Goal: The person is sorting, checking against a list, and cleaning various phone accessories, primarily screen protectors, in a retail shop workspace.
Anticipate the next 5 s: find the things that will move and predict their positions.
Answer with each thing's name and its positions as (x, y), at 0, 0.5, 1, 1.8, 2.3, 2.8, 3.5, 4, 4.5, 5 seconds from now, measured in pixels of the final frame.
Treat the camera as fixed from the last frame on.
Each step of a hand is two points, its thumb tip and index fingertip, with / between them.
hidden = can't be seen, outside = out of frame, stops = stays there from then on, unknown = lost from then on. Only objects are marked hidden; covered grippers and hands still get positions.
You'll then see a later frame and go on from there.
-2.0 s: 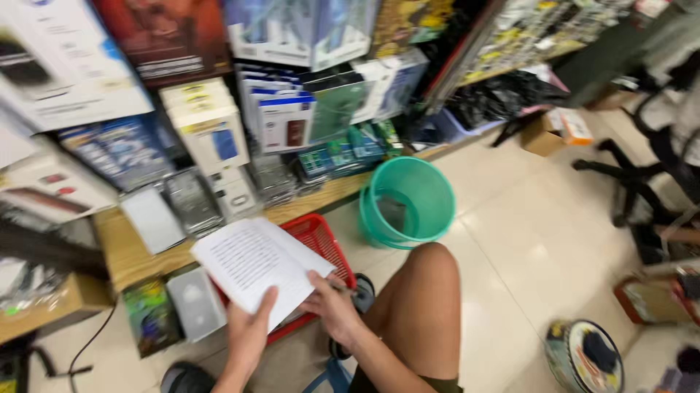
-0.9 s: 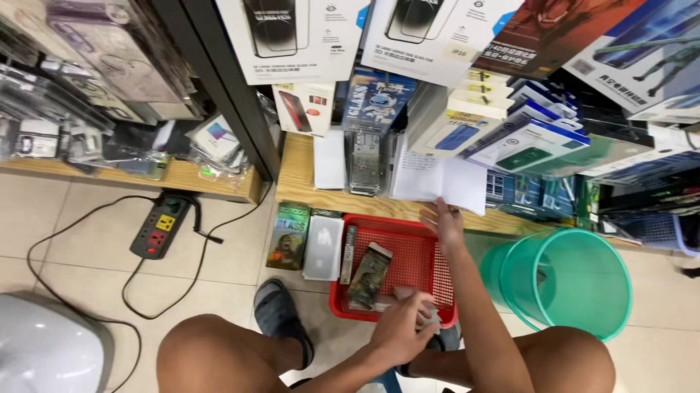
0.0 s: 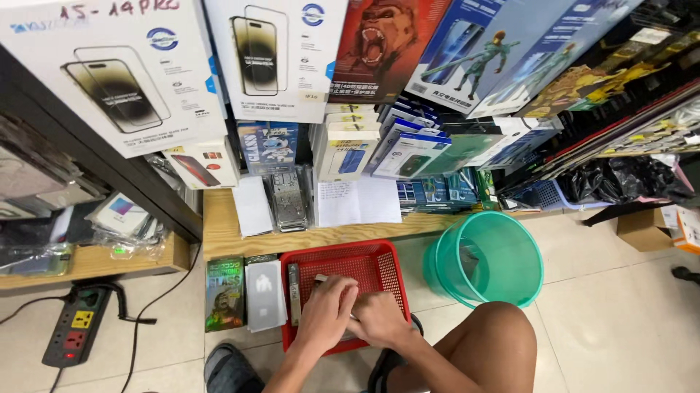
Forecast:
black and silver pen: hidden (327, 297) (355, 232) (359, 192) stops
stack of white-sleeved screen protectors: (266, 294) (266, 294) (266, 294) (266, 294) (262, 288) (265, 276) (311, 269) (325, 268) (322, 253) (339, 248)
left hand: (355, 287)/(355, 286) (310, 273)/(299, 281) (353, 307)/(351, 305) (378, 316)/(368, 314) (378, 315)/(369, 315) (376, 305)/(372, 298) (345, 265)/(330, 262) (383, 284)/(342, 244) (360, 258)/(331, 235) (353, 249)/(328, 232)
right hand: (338, 314)/(363, 318) (350, 312)/(358, 317) (371, 257)/(358, 263) (291, 295)/(301, 293) (256, 307)/(285, 298) (284, 283)/(297, 281) (342, 303)/(352, 286) (386, 260)/(360, 254) (369, 271)/(359, 244) (367, 263)/(359, 265)

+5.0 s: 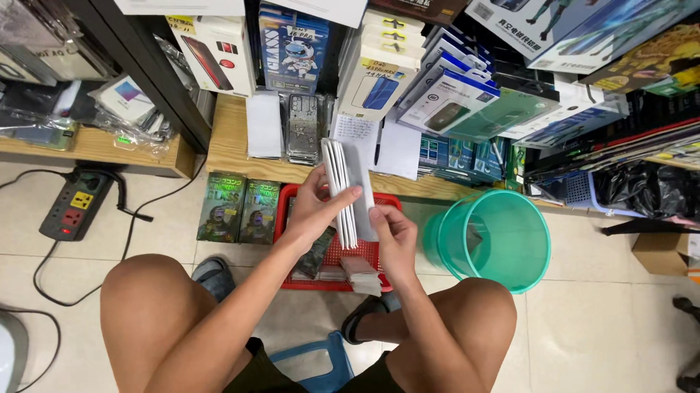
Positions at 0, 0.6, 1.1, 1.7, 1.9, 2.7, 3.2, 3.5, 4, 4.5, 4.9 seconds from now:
stack of white-sleeved screen protectors: (347, 193) (351, 200) (334, 197) (342, 203) (351, 200) (361, 198) (340, 200) (341, 200) (341, 196) (339, 197) (345, 196)
left hand: (362, 191)/(339, 169) (364, 200)/(351, 178) (362, 197)/(339, 170) (368, 203)/(347, 172) (363, 199)/(346, 173) (365, 207)/(344, 175) (351, 194)/(343, 181) (356, 197)/(337, 175) (360, 191)/(351, 187) (363, 200)/(337, 172) (361, 196)/(339, 170)
right hand: (373, 209)/(364, 210) (389, 205)/(389, 183) (346, 224)/(357, 190) (358, 223)/(358, 201) (365, 213)/(360, 197) (360, 212)/(354, 207) (388, 202)/(387, 188) (355, 215)/(352, 201) (374, 206)/(390, 183) (356, 215)/(355, 196) (370, 209)/(379, 190)

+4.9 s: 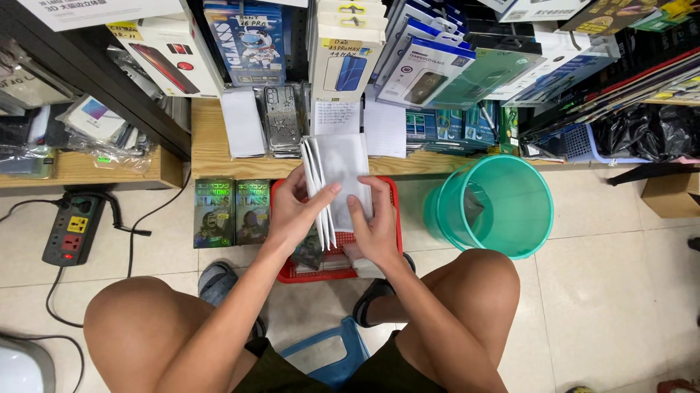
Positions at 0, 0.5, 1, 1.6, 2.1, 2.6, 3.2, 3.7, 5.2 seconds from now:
stack of white-sleeved screen protectors: (335, 186) (331, 184) (330, 186) (326, 186) (304, 186) (336, 192) (357, 187) (397, 200) (390, 176)
green gorilla screen protector box: (307, 252) (307, 252) (307, 252) (307, 252) (307, 252) hidden hidden hidden (327, 197)
left hand: (342, 187)/(319, 163) (338, 183)/(314, 162) (338, 184)/(314, 163) (335, 181)/(299, 160) (325, 180)/(285, 164) (357, 226)/(323, 164) (366, 214)/(340, 169) (383, 230)/(380, 184) (323, 214)/(317, 156)
right hand: (353, 198)/(360, 178) (342, 207)/(343, 184) (338, 214)/(337, 188) (328, 217)/(349, 181) (319, 217)/(317, 187) (352, 180)/(331, 176) (354, 204)/(362, 178) (398, 197)/(414, 199) (410, 180)/(415, 179)

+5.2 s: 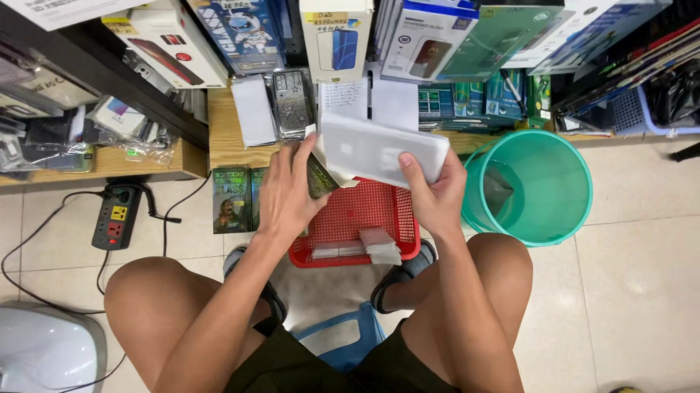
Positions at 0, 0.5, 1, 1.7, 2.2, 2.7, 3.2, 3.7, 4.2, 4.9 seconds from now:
stack of white-sleeved screen protectors: (383, 151) (364, 171) (328, 169) hidden hidden hidden hidden hidden hidden hidden
green gorilla screen protector box: (319, 175) (298, 184) (318, 175) (307, 171) (316, 173) (302, 166) (257, 173) (231, 199) stops
left hand: (323, 194)/(310, 134) (315, 205)/(325, 150) (340, 200)/(308, 138) (333, 197)/(309, 147) (330, 198)/(312, 141) (329, 187)/(286, 128) (255, 157)/(216, 148) (234, 204)/(212, 207) (237, 186)/(224, 190) (247, 196)/(222, 186)
right hand: (405, 154)/(410, 153) (372, 166)/(382, 162) (340, 174)/(344, 136) (312, 187)/(308, 156) (333, 165)/(327, 149) (324, 176)/(339, 129) (298, 209)/(302, 196) (286, 226)/(306, 215) (281, 201)/(298, 191) (284, 242)/(266, 257)

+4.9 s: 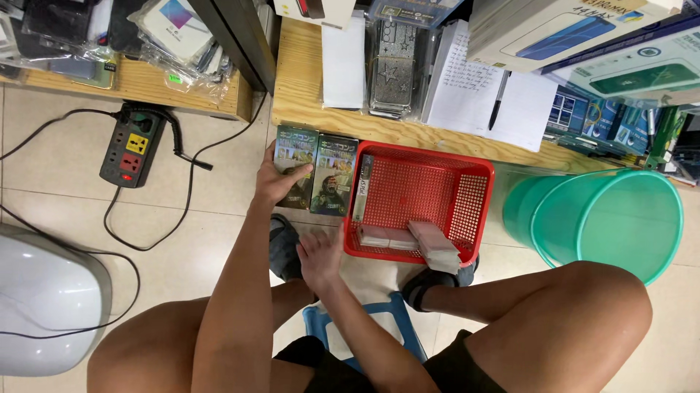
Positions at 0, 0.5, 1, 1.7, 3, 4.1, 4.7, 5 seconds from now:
open handwritten notebook: (492, 103) (492, 103) (492, 103) (498, 105) (633, 357) (628, 392) (629, 383) (639, 386)
black and silver pen: (498, 102) (498, 102) (498, 102) (575, 166) outside outside outside outside
left hand: (312, 164)/(276, 139) (316, 166)/(277, 138) (311, 151)/(266, 135) (470, 116)/(453, 132) (562, 366)/(544, 311) (545, 368)/(521, 311) (554, 366)/(531, 323) (564, 369)/(543, 337)
right hand: (345, 227)/(321, 238) (367, 176)/(325, 190) (441, 146)/(437, 145) (554, 163)/(542, 166) outside (553, 387)/(607, 359) (590, 366)/(594, 357) (610, 384)/(603, 379)

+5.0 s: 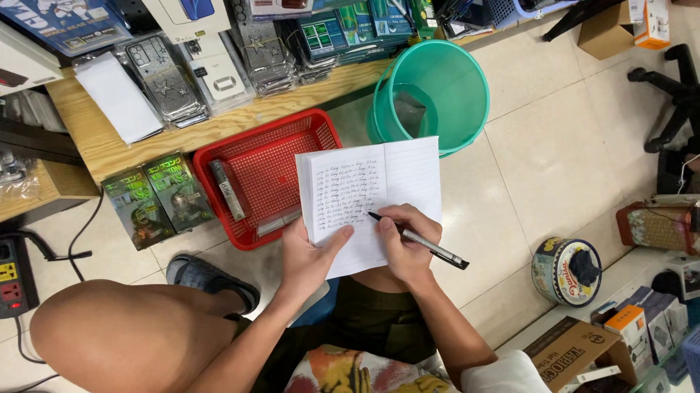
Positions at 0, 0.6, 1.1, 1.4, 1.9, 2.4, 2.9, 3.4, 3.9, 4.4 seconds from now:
open handwritten notebook: (370, 203) (371, 203) (370, 203) (369, 202) (369, 202) (368, 202) (369, 202) (369, 210) (366, 209) (365, 219)
black and silver pen: (418, 239) (418, 248) (415, 247) (412, 249) (414, 248) (415, 249) (419, 247) (474, 219) (398, 210) (379, 216)
left hand: (357, 226)/(342, 213) (354, 230)/(341, 214) (353, 230)/(340, 213) (354, 229)/(340, 216) (354, 228)/(339, 217) (355, 227)/(340, 217) (354, 227)/(339, 217) (351, 227)/(337, 216) (347, 226)/(332, 213) (340, 235)/(333, 213)
right hand: (382, 215)/(381, 215) (375, 221)/(378, 225) (374, 218)/(377, 223) (371, 218)/(373, 224) (373, 219)/(375, 226) (376, 219)/(377, 225) (380, 218)/(381, 223) (480, 189)/(475, 195) (409, 191)/(384, 183) (358, 280)/(376, 235)

